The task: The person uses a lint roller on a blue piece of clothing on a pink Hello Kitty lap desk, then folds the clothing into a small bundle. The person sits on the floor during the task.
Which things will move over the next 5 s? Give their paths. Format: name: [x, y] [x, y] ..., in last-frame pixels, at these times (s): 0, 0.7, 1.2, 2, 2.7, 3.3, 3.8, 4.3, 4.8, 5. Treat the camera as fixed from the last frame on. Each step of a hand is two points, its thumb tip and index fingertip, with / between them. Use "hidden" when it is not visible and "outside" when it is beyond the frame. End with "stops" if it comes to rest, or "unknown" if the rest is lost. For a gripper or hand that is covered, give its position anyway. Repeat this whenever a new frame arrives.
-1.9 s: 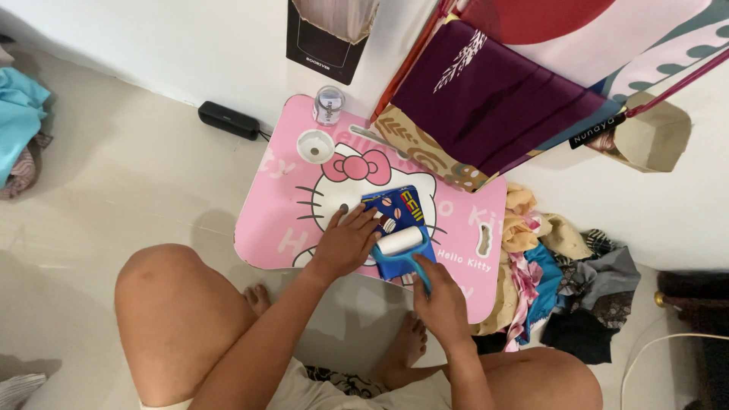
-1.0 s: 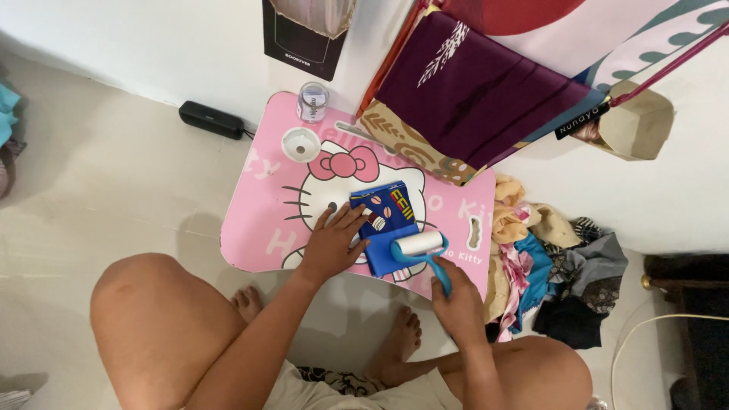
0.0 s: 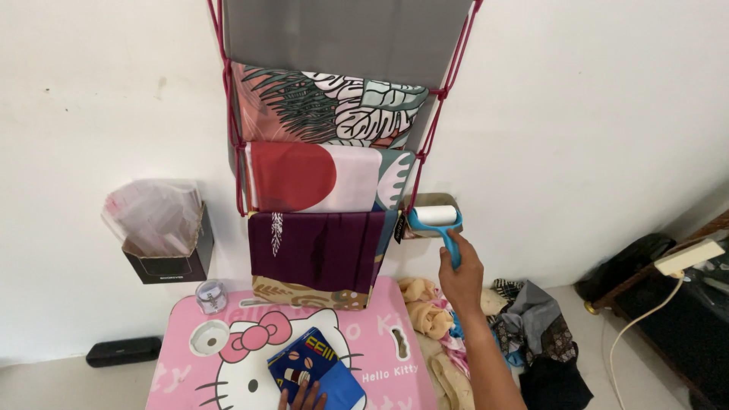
blue patterned folded cloth: [316, 371] [316, 373] [325, 386] [331, 400] [315, 377] [322, 361] [320, 357] [328, 363] stops
blue-handled lint roller: [441, 230] [453, 229] [453, 229] [453, 229] [453, 229] [453, 229] [453, 229] [453, 229] [471, 220] [483, 257]
left hand: [328, 402]/[327, 389] outside/[322, 390] outside/[323, 384] [311, 386]/[299, 379] [287, 382]/[270, 391] [312, 389]/outside [315, 378]/[298, 376] unknown
right hand: [445, 249]/[448, 230] outside/[325, 373] outside [339, 357]/[341, 371] outside/[320, 394] outside/[317, 389] outside/[326, 373] [443, 292]/[444, 282] [471, 244]/[478, 224] [482, 285]/[491, 264]

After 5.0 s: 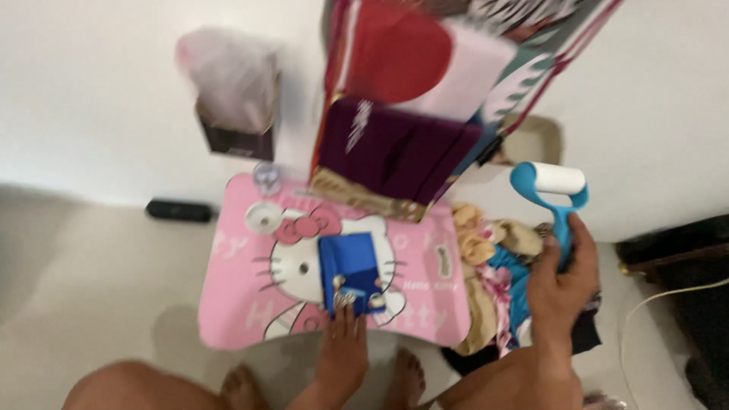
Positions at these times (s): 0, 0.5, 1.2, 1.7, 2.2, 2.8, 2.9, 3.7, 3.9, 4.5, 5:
blue patterned folded cloth: [351, 273] [351, 273] [351, 273] [351, 273] [351, 273] [313, 272] [310, 272] [300, 291] [261, 303] stops
blue-handled lint roller: [559, 210] [352, 311] [333, 258] [368, 295] [371, 253] [406, 268] [403, 266] [378, 272] [333, 286] [293, 295] [380, 274]
left hand: [366, 346]/[363, 316] [366, 358]/[356, 324] [363, 348]/[356, 320] [369, 362]/[357, 324] [360, 354]/[344, 318] [329, 292]/[301, 267] [335, 282]/[307, 260] [359, 310]/[357, 272] [375, 316]/[363, 286] [374, 329]/[363, 295] [299, 300]/[282, 279]
right hand: [551, 242]/[569, 220] [357, 329]/[358, 306] [337, 274]/[338, 254] [372, 311]/[374, 289] [378, 266]/[378, 248] [419, 290]/[414, 270] [415, 287]/[411, 267] [386, 295]/[384, 271] [352, 301]/[338, 286] [308, 303]/[291, 294] [386, 294]/[386, 274]

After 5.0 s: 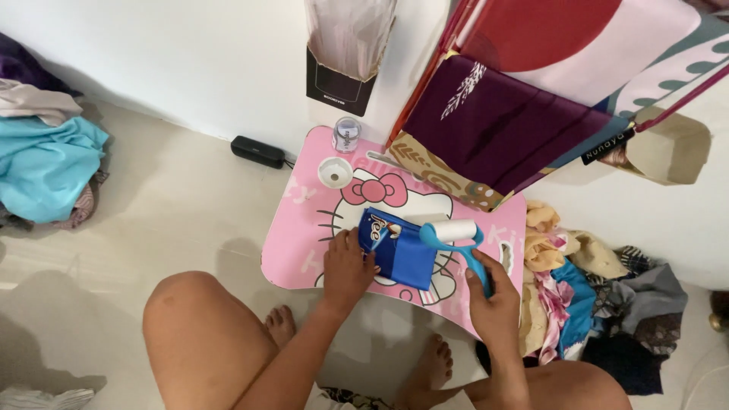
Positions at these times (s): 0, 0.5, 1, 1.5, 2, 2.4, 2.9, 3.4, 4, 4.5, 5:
blue-handled lint roller: [462, 249] [434, 264] [414, 242] [443, 229] [476, 251] [399, 255] [414, 235] [400, 259] [471, 271] outside [694, 194]
left hand: [372, 254]/[360, 230] [398, 296]/[405, 272] [401, 298]/[412, 265] [404, 299]/[408, 270] [431, 325]/[432, 280] [434, 344]/[436, 287] [413, 288]/[412, 267] [366, 246]/[370, 228] [364, 243]/[371, 224] unknown
right hand: [470, 271]/[472, 251] [437, 289]/[442, 267] [416, 264]/[420, 246] [452, 248]/[453, 228] [489, 268]/[484, 247] [418, 267]/[410, 250] [439, 247]/[430, 231] [422, 269]/[407, 257] [480, 282]/[473, 266] [706, 227]/outside [639, 202]/[658, 188]

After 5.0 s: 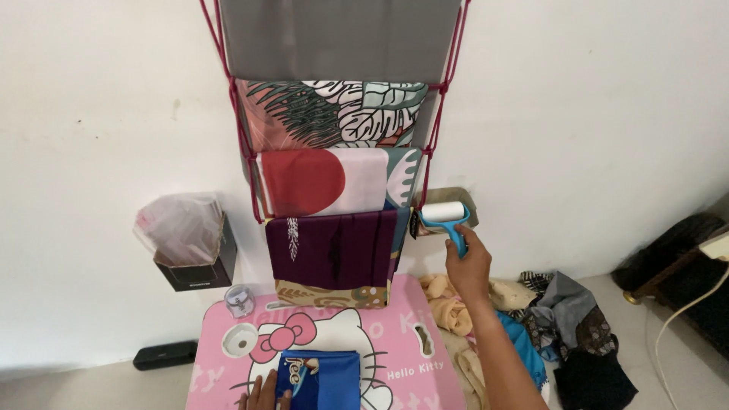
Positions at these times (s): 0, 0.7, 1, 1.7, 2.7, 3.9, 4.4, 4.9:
blue-handled lint roller: [449, 225] [437, 244] stops
small white hijabku label: hidden hidden hidden hidden hidden [334, 379] [331, 373] [312, 379]
left hand: [288, 387]/[274, 370] [267, 378]/[266, 372] [231, 349]/[232, 349] [238, 308]/[239, 307] [242, 312]/[243, 312] [323, 384]/[320, 374] [326, 388]/[323, 380] [294, 342]/[292, 340]
right hand: [450, 241]/[456, 226] [460, 322]/[454, 320] [384, 382]/[375, 390] [365, 391]/[350, 387] [354, 375]/[345, 370] [348, 376]/[336, 363] [343, 361]/[334, 349] [347, 344]/[335, 336]

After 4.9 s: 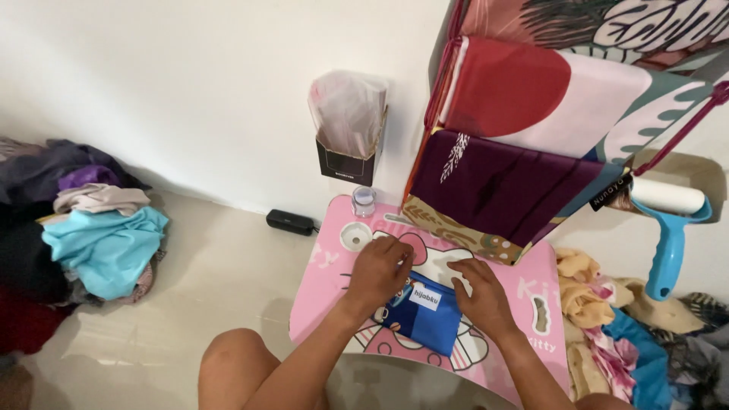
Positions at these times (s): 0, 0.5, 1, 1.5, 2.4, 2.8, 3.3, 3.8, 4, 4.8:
blue patterned folded cloth: [419, 312] [419, 312] [419, 312] [419, 312] [415, 305] [414, 306] [421, 308] [432, 318] stops
small white hijabku label: [425, 296] [425, 296] [425, 296] [425, 294] [426, 292] [425, 293] [433, 299] [436, 303] [435, 302] [450, 291]
clear plastic bag: hidden hidden [348, 103] [417, 252] [362, 264] [364, 269] [368, 266] [352, 272] stops
left hand: [410, 256]/[409, 254] [352, 131]/[347, 127] [339, 76]/[340, 75] [441, 323]/[445, 321] [356, 287]/[352, 281] [350, 297]/[346, 290] [372, 285]/[365, 281] [422, 304]/[426, 283] [421, 302]/[420, 285] [417, 301]/[411, 295]
right hand: [457, 278]/[447, 266] [456, 283]/[451, 260] [458, 288]/[454, 254] [479, 289]/[445, 259] [432, 298]/[436, 277] [429, 297]/[435, 278] [436, 304]/[441, 296] [442, 306]/[437, 285] [440, 302]/[442, 288] [453, 296]/[452, 292]

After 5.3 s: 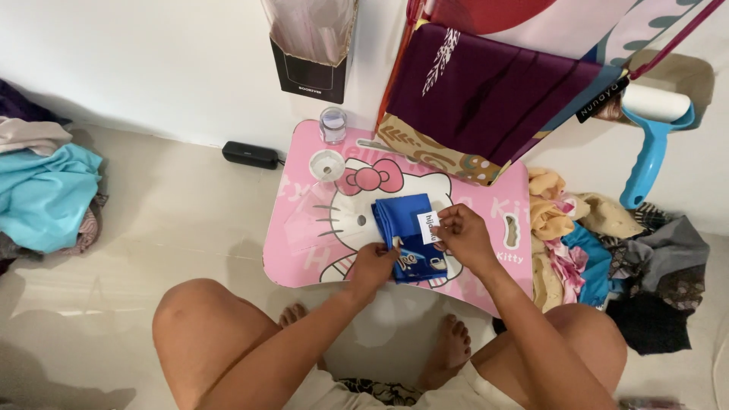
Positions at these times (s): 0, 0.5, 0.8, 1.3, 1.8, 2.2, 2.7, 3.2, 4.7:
blue patterned folded cloth: [409, 238] [415, 246] [414, 251] [419, 246] [418, 251] [418, 255] [420, 256] [418, 248] [411, 273]
small white hijabku label: [429, 227] [433, 237] [428, 238] [428, 233] [423, 242] [423, 242] [419, 249] hidden hidden
left hand: [399, 251]/[394, 251] [416, 269]/[408, 274] [424, 277]/[414, 283] [403, 285]/[406, 253] [387, 274]/[393, 263] [389, 276]/[390, 270] [383, 272]/[395, 260] [393, 246]/[394, 221] [401, 225]/[377, 210]
right hand: [434, 231]/[439, 218] [440, 239]/[441, 228] [434, 240]/[435, 229] [405, 282]/[417, 239] [422, 285]/[408, 259] [424, 286]/[406, 267] [427, 285]/[406, 268] [439, 264]/[438, 247] [427, 286]/[402, 240]

